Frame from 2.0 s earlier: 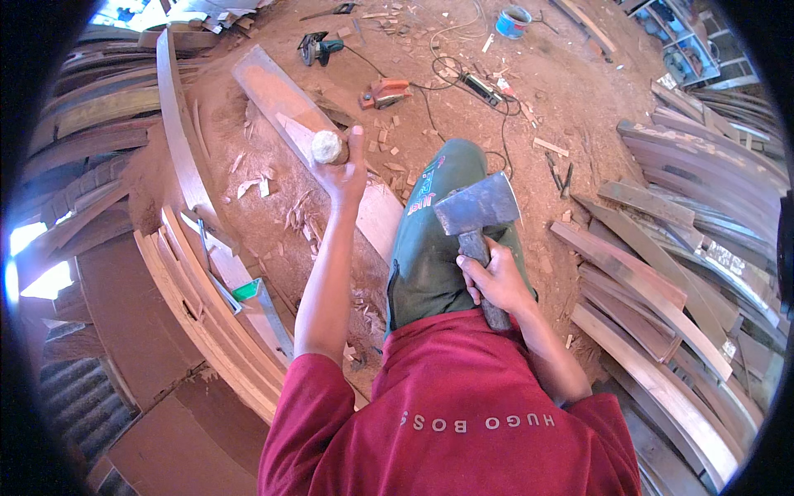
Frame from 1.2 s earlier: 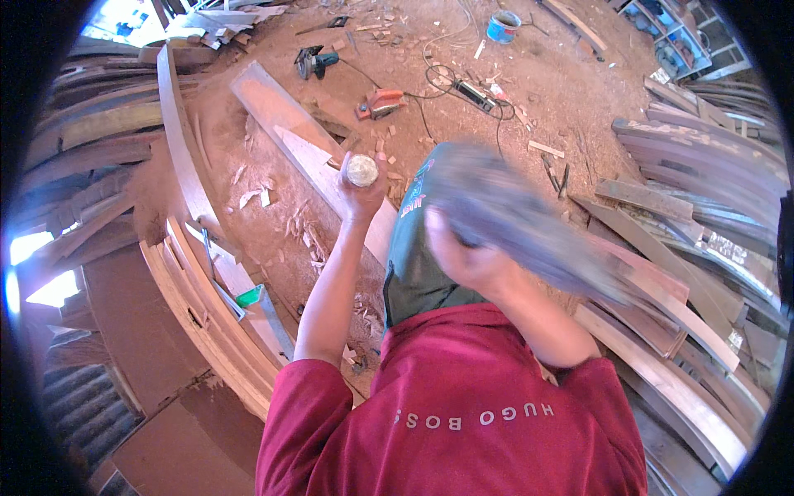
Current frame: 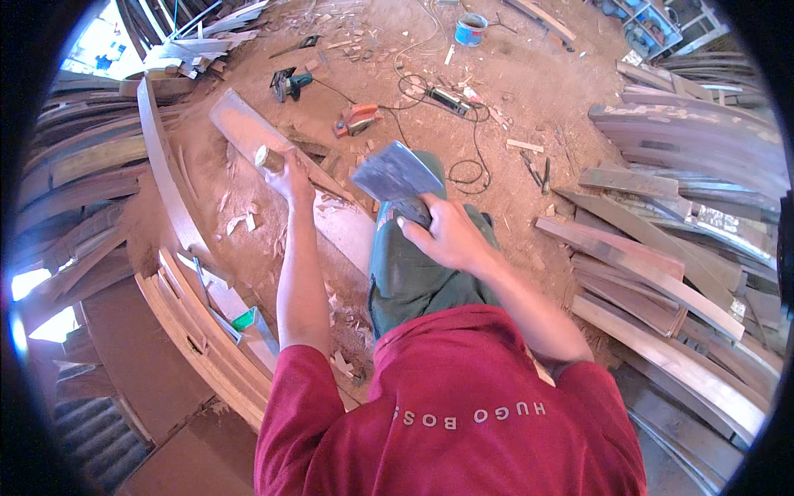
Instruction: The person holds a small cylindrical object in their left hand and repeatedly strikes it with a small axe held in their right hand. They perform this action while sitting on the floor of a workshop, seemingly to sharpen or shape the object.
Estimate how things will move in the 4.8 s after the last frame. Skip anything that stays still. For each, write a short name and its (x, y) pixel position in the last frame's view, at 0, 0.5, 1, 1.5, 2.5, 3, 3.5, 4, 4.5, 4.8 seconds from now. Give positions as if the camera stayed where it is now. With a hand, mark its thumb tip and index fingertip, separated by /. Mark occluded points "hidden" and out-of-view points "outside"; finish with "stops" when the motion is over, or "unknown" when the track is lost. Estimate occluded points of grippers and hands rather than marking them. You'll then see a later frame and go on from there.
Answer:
small axe with dark handle: (402, 188) (431, 226) (414, 225) (420, 221) (422, 218) (423, 216) (422, 214) (423, 214) (431, 219) (448, 216)
wooden-handled chisel: (278, 165) (294, 167) (341, 197) (293, 183) (327, 171) (336, 181) (326, 192) (302, 180) (318, 181) (351, 196)
left hand: (296, 150)/(288, 150) (320, 151)/(312, 157) (346, 204)/(337, 189) (319, 169)/(314, 175) (341, 179)/(333, 175) (347, 192)/(334, 180) (340, 201)/(331, 193) (322, 173)/(310, 164) (344, 170)/(330, 174) (368, 192)/(351, 182)
right hand: (407, 227)/(412, 202) (431, 257)/(437, 240) (421, 261)/(427, 249) (423, 260)/(427, 244) (425, 256)/(427, 244) (425, 255)/(431, 253) (424, 253)/(429, 251) (425, 253)/(429, 250) (430, 253)/(431, 238) (439, 249)/(443, 245)

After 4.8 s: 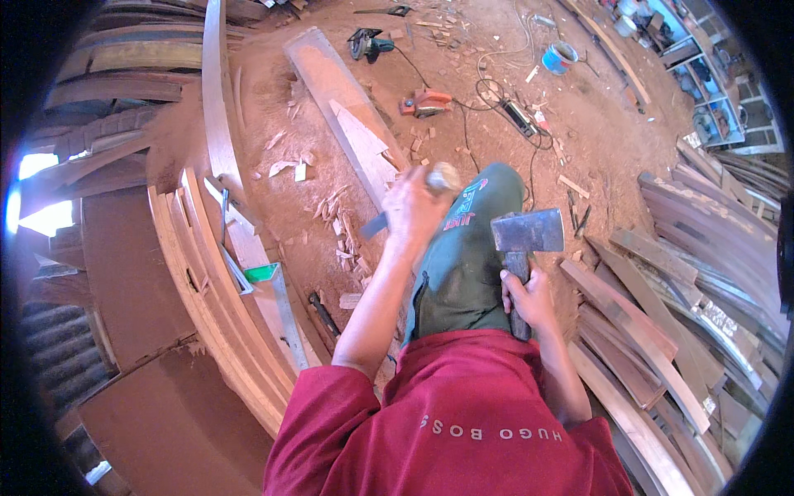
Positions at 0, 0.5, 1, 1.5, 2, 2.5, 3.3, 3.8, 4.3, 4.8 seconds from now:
small axe with dark handle: (520, 242) (518, 238) (539, 224) (527, 226) (628, 301) (596, 270) (549, 208) (542, 232) (530, 231) (578, 229)
wooden-handled chisel: (428, 187) (436, 181) (458, 184) (451, 181) (442, 182) (444, 180) (351, 121) (441, 170) (441, 178) (432, 160)
left hand: (448, 190)/(432, 173) (453, 183)/(440, 163) (479, 186)/(464, 175) (470, 175)/(453, 173) (462, 178)/(444, 173) (463, 178)/(445, 174) (379, 103)/(372, 110) (461, 168)/(444, 163) (460, 169)/(445, 170) (454, 159)/(434, 155)
right hand: (503, 272)/(505, 267) (502, 267)/(507, 264) (513, 252)/(515, 244) (503, 255)/(505, 247) (532, 282)/(540, 238) (496, 252)/(501, 241) (515, 234)/(518, 231) (512, 258)/(516, 255) (499, 260)/(503, 256) (533, 241)/(533, 225)

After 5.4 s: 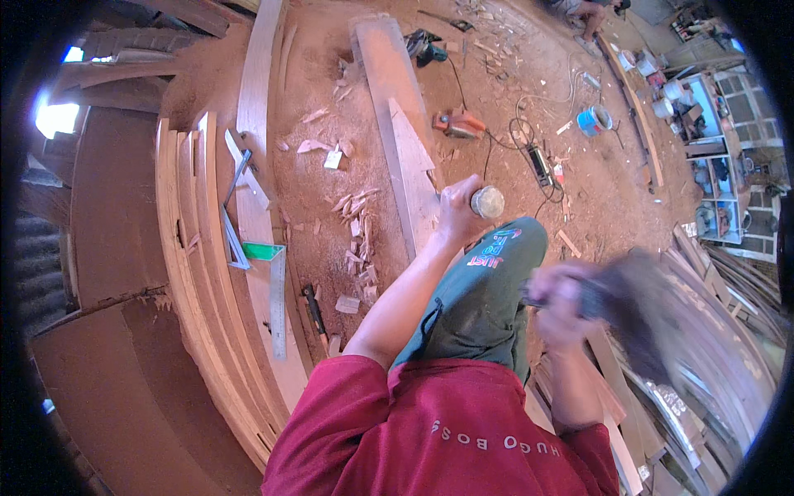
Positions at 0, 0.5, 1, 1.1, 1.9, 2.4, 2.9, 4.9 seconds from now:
small axe with dark handle: (623, 308) (514, 218) (557, 273) (561, 276) (623, 320) (553, 254) (569, 275) (451, 335)
wooden-handled chisel: (479, 201) (462, 180) (468, 168) (466, 167) (460, 194) (434, 189) (424, 126) (450, 270)
left hand: (496, 206)/(481, 198) (486, 187)/(475, 181) (492, 173)/(483, 179) (491, 177)/(481, 183) (482, 200)/(469, 197) (451, 193)/(446, 183) (456, 131)/(444, 126) (457, 282)/(459, 275)
right hand: (547, 283)/(548, 265) (507, 261)/(514, 241) (532, 305)/(533, 286) (535, 309)/(536, 290) (569, 334)/(584, 300) (538, 294)/(545, 270) (550, 315)/(558, 293) (470, 357)/(479, 331)

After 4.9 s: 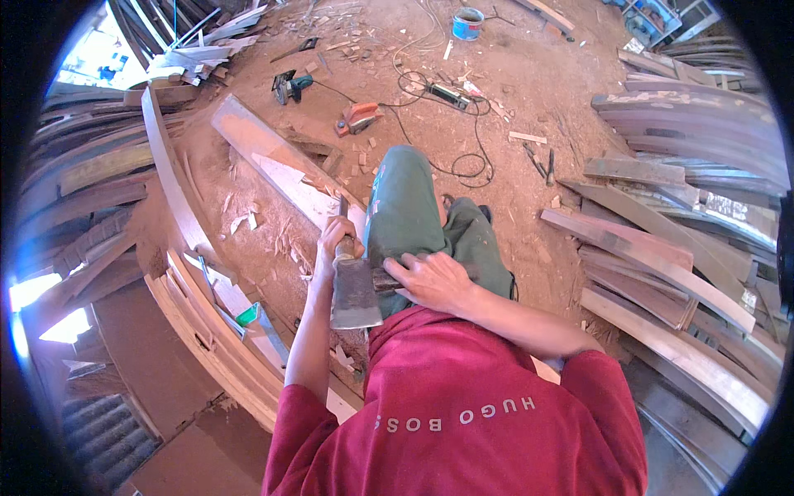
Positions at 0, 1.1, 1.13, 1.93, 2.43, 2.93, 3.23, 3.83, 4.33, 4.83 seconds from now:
small axe with dark handle: (362, 288) (390, 297) (391, 297) (386, 304) (347, 335) (351, 291) (350, 347) (383, 293) (400, 271) (418, 255)
wooden-handled chisel: (344, 238) (293, 205) (297, 207) (316, 229) (322, 238) (334, 247) (329, 253) (233, 185) (301, 203) (319, 166)
left hand: (360, 243)/(353, 237) (308, 195)/(294, 190) (311, 198)/(296, 193) (330, 214)/(320, 214) (334, 226)/(327, 226) (340, 232)/(335, 232) (338, 234)/(333, 234) (232, 161)/(224, 167) (317, 192)/(299, 180) (348, 174)/(333, 164)
right hand: (400, 298)/(386, 270) (415, 305)/(409, 276) (415, 305)/(409, 276) (409, 308)/(402, 278) (379, 317)/(364, 284) (390, 293)/(375, 273) (377, 306)/(361, 294) (411, 306)/(409, 281) (419, 294)/(419, 272) (427, 279)/(428, 264)

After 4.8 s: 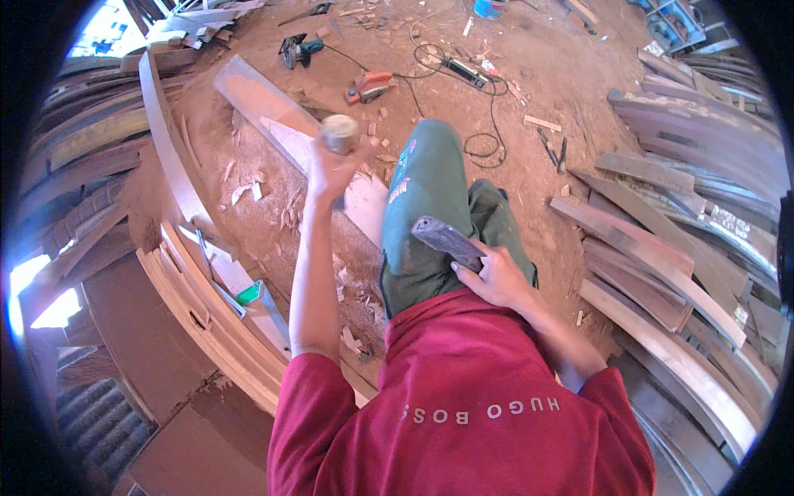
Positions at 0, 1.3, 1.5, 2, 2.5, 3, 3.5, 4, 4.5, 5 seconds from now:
small axe with dark handle: (449, 242) (467, 234) (467, 233) (461, 222) (430, 175) (377, 178) (452, 181) (446, 203) (444, 203) (440, 170)
wooden-handled chisel: (339, 135) (339, 147) (341, 148) (349, 156) (342, 174) (329, 157) (313, 139) (335, 144) (343, 143) (341, 152)
left hand: (373, 147)/(354, 134) (367, 139)/(358, 150) (367, 140)/(359, 150) (376, 150)/(365, 157) (375, 167)/(357, 148) (371, 166)/(356, 148) (341, 127)/(332, 134) (359, 136)/(355, 145) (370, 137)/(364, 144) (366, 150)/(351, 142)
right hand: (458, 269)/(459, 252) (466, 262)/(478, 256) (465, 260)/(474, 250) (462, 253)/(467, 235) (405, 227)/(404, 188) (407, 208)/(411, 179) (449, 228)/(456, 209) (446, 246)/(452, 231) (444, 248)/(452, 233) (441, 226)/(450, 194)

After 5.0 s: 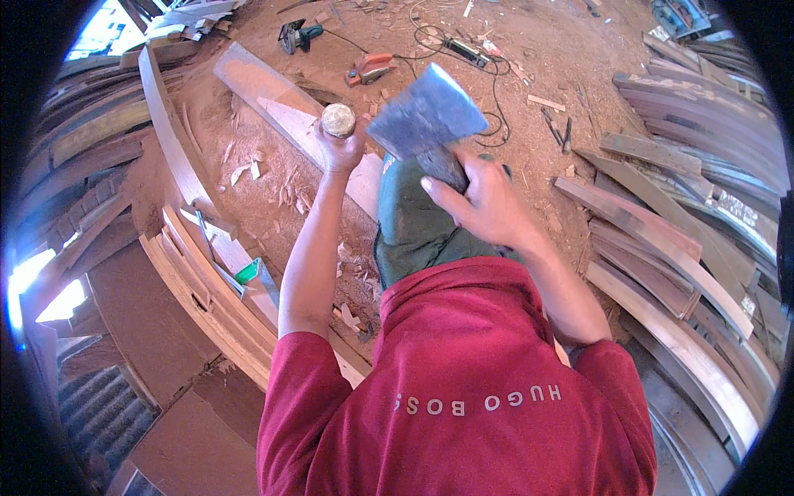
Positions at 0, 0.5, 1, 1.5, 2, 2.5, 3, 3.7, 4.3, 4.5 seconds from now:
small axe with dark handle: (431, 130) (358, 111) (347, 116) (328, 101) (353, 99) (360, 97) (350, 96) (349, 116) (386, 114) (398, 107)
wooden-handled chisel: (337, 123) (336, 131) (332, 136) (333, 132) (324, 125) (333, 126) (334, 131) (338, 139) (282, 107) (307, 100)
left hand: (362, 121)/(347, 113) (365, 120)/(359, 114) (356, 124)/(338, 113) (359, 121)/(345, 107) (348, 106)/(336, 100) (360, 112)/(350, 104) (359, 120)/(352, 112) (362, 132)/(346, 117) (304, 95)/(297, 94) (331, 91)/(323, 91)
right hand: (431, 186)/(442, 156) (399, 151)/(411, 134) (389, 152)/(397, 133) (374, 142)/(377, 116) (390, 144)/(394, 120) (396, 143)/(400, 127) (389, 143)/(394, 126) (397, 154)/(397, 131) (408, 164)/(416, 136) (412, 159)/(422, 137)

